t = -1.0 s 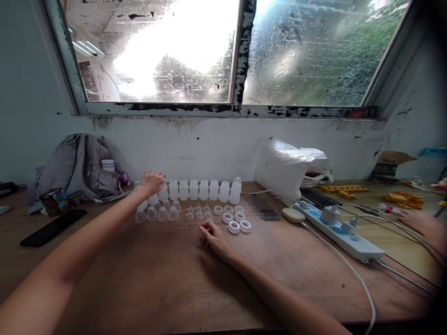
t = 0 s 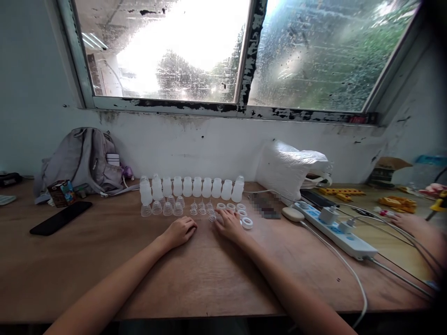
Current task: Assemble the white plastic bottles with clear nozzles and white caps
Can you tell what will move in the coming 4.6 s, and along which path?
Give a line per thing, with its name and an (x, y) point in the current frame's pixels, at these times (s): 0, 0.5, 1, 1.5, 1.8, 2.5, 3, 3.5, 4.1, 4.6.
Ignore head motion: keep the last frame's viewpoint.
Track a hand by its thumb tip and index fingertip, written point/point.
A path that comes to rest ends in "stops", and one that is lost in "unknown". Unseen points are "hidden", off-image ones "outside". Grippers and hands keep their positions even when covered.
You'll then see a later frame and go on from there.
clear nozzle: (212, 216) (211, 217) (205, 229) (205, 229) (205, 229) (205, 229) (204, 229) (200, 229) (201, 223) (200, 223)
white ring cap: (238, 223) (238, 223) (238, 223) (229, 217) (217, 223) (205, 227) (205, 228) (200, 229) (199, 223) (197, 223)
left hand: (196, 228)/(197, 229) (195, 229)/(198, 229) (196, 229)/(198, 230) (198, 233)/(202, 232) (199, 234)/(203, 233) (196, 230)/(197, 230) (197, 230)/(200, 227) (201, 240)/(203, 224) (200, 232)/(201, 219) (198, 232)/(197, 221)
right hand: (216, 220)/(215, 212) (217, 216)/(214, 216) (208, 222)/(206, 221) (228, 220)/(230, 221) (216, 225)/(217, 222) (206, 235)/(204, 221) (207, 224)/(207, 225) (204, 227)/(201, 227) (208, 218)/(206, 219) (208, 218)/(208, 221)

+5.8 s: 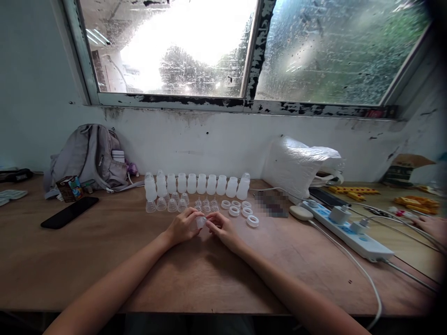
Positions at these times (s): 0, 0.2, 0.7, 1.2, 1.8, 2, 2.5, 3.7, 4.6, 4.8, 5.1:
white plastic bottle: (172, 184) (172, 184) (172, 184) (172, 184) (172, 184) (172, 184) (172, 184) (174, 184) (209, 221) (209, 219) (204, 220)
clear nozzle: (203, 221) (205, 222) (205, 222) (204, 223) (203, 226) (203, 225) (202, 221) (205, 227) (218, 207) stops
white ring cap: (200, 222) (201, 223) (200, 223) (199, 224) (199, 226) (200, 226) (200, 221) (204, 228) (216, 210) stops
left hand: (201, 228)/(205, 216) (201, 230)/(206, 217) (200, 232)/(203, 219) (200, 230)/(203, 217) (202, 233)/(206, 220) (202, 234)/(207, 220) (199, 228)/(203, 215) (174, 179)/(172, 177) (208, 217)/(207, 208) (214, 227)/(209, 210) (207, 224)/(206, 218)
right hand: (208, 222)/(208, 219) (209, 221)/(210, 223) (209, 221)/(210, 224) (210, 221)/(208, 218) (206, 228)/(206, 223) (207, 228)/(206, 225) (207, 226)/(207, 219) (205, 233)/(204, 223) (222, 208)/(217, 209) stops

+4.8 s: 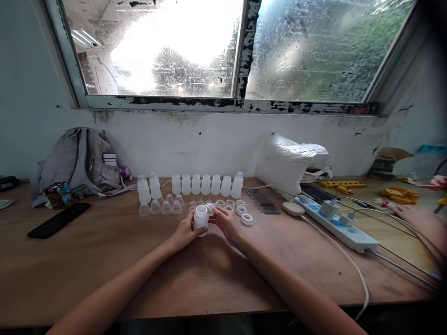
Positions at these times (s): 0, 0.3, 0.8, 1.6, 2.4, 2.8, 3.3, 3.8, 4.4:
white plastic bottle: (201, 221) (196, 222) (192, 228) (193, 225) (192, 227) (189, 228) (190, 227) (192, 226) (196, 223)
white ring cap: (210, 210) (210, 209) (205, 214) (206, 218) (206, 223) (203, 226) (205, 225) (207, 224) (209, 223)
left hand: (207, 228)/(202, 211) (200, 226)/(199, 220) (199, 226)/(199, 225) (197, 231)/(197, 221) (195, 237)/(196, 221) (191, 237)/(194, 220) (192, 234)/(195, 216) (194, 233)/(197, 216) (195, 228)/(196, 216)
right hand: (214, 209)/(210, 209) (215, 210)/(210, 209) (211, 215)/(207, 210) (213, 215)/(210, 211) (210, 214)/(213, 226) (207, 221)/(210, 228) (208, 218)/(212, 227) (211, 213)/(211, 226) (206, 214)/(206, 224)

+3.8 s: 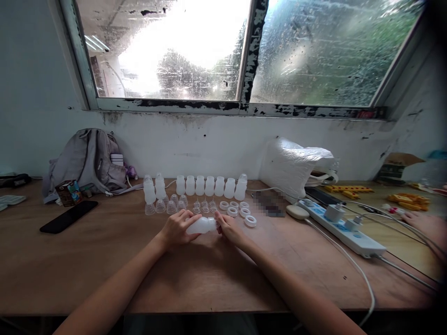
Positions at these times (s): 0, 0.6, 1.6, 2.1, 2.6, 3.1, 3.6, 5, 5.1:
white plastic bottle: (198, 225) (201, 222) (203, 226) (201, 226) (200, 223) (205, 222) (213, 217) stops
clear nozzle: hidden hidden hidden hidden (203, 199) (190, 205) (193, 210) (189, 218) (190, 218)
white ring cap: (212, 224) (213, 223) (214, 227) (214, 226) (202, 206) (193, 209) (199, 212) (196, 218) (196, 218)
clear dome cover: (171, 207) (171, 207) (171, 207) (171, 207) (171, 207) (171, 207) (172, 206) (188, 218) (189, 218)
left hand: (199, 232)/(202, 216) (200, 228)/(201, 216) (202, 234)/(203, 219) (203, 234)/(203, 218) (201, 220)/(204, 219) (202, 221)/(199, 210) (174, 209)/(173, 200) (192, 211)/(192, 214) (192, 211)/(192, 214)
right hand: (216, 213)/(216, 226) (211, 214)/(211, 224) (211, 215)/(214, 223) (213, 213)/(213, 222) (208, 222)/(207, 208) (206, 227)/(206, 214) (216, 213)/(216, 210) (218, 218)/(217, 212) (218, 219)/(217, 211)

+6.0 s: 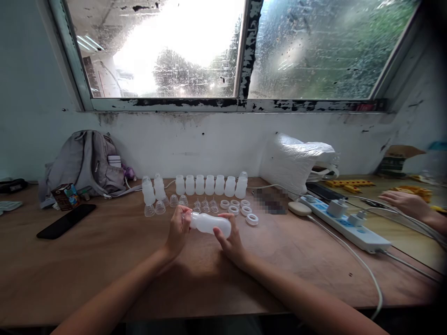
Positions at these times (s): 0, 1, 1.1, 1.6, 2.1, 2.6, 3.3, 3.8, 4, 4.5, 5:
white plastic bottle: (217, 225) (173, 170) (172, 173) (171, 184) stops
clear nozzle: (189, 220) hidden hidden hidden hidden hidden (169, 174) stops
white ring cap: (196, 221) (170, 157) (171, 162) hidden hidden hidden (170, 179) stops
clear dome cover: (188, 219) (170, 152) (169, 156) (169, 172) hidden hidden (169, 175) stops
clear nozzle: (198, 207) (198, 207) (198, 207) (198, 207) (198, 207) (198, 207) (198, 209) (213, 226) (212, 227) (210, 224) (211, 222)
white ring cap: (252, 220) (252, 220) (252, 220) (252, 220) (252, 220) (252, 220) (248, 214) (228, 208) (218, 218) (212, 223) (212, 220)
left hand: (189, 210)/(190, 213) (176, 157)/(170, 148) (175, 160)/(170, 153) (174, 171)/(170, 167) (173, 175)/(169, 171) (181, 176)/(180, 171) (201, 212)/(203, 210) (214, 230)/(211, 221) (214, 233)/(208, 216) (215, 232)/(212, 216) (214, 230)/(215, 219)
right hand: (213, 230)/(218, 219) (207, 227)/(208, 213) (207, 227)/(208, 213) (207, 229)/(207, 214) (207, 230)/(206, 215) (213, 223)/(212, 211) (246, 220)/(245, 206) (225, 209)/(223, 203) (217, 219)/(213, 210) (212, 223)/(211, 222) (213, 215)/(215, 218)

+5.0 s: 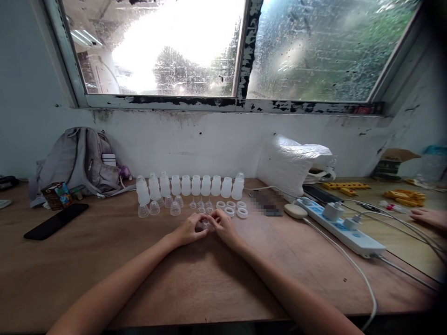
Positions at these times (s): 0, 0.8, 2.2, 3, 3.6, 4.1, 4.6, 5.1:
white plastic bottle: (176, 186) (176, 186) (176, 186) (176, 186) (176, 186) (176, 186) (176, 187) (185, 186)
clear nozzle: (205, 224) (205, 223) (202, 221) (198, 217) (197, 216) (202, 209) (205, 214) (210, 213)
white ring cap: (207, 222) (206, 222) (203, 221) (199, 218) (198, 217) (205, 211) (207, 215) (212, 214)
left hand: (208, 232)/(210, 221) (204, 223)/(206, 217) (202, 218)/(203, 217) (202, 216)/(199, 211) (200, 215)/(199, 213) (188, 206)/(192, 202) (176, 180)/(176, 180) (184, 179)/(182, 178)
right hand: (208, 216)/(210, 220) (209, 223)/(207, 220) (206, 220)/(205, 219) (205, 221)/(202, 216) (205, 223)/(199, 211) (211, 216)/(208, 205) (210, 217)/(208, 208) (213, 216)/(212, 207)

